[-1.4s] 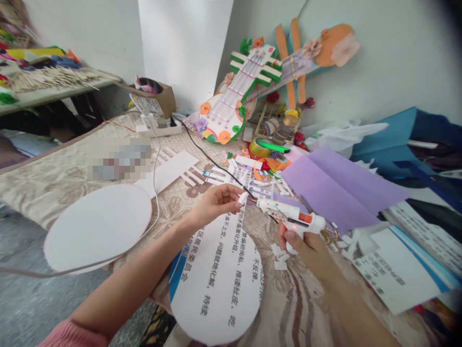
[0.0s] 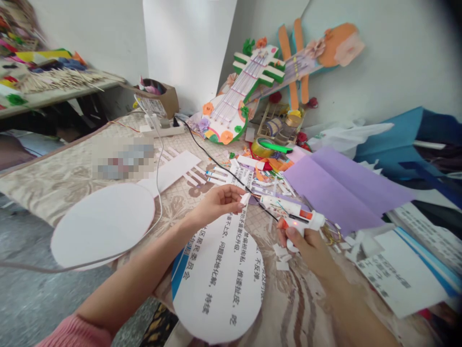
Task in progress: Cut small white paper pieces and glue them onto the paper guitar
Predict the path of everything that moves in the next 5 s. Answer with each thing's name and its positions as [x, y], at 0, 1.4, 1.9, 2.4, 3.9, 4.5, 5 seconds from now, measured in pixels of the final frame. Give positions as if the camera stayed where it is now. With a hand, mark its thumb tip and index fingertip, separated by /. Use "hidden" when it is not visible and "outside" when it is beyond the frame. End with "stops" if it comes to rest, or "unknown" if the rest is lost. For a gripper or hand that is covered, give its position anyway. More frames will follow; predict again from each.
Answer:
white and orange hot glue gun: [293, 215] [302, 242] [307, 242] stops
left hand: [245, 208]/[245, 197] [213, 227]/[220, 225] [214, 227]/[223, 228] stops
right hand: [286, 226]/[278, 231] [296, 246]/[276, 245] [302, 247]/[281, 244] [302, 247]/[282, 240] [300, 246]/[283, 243] stops

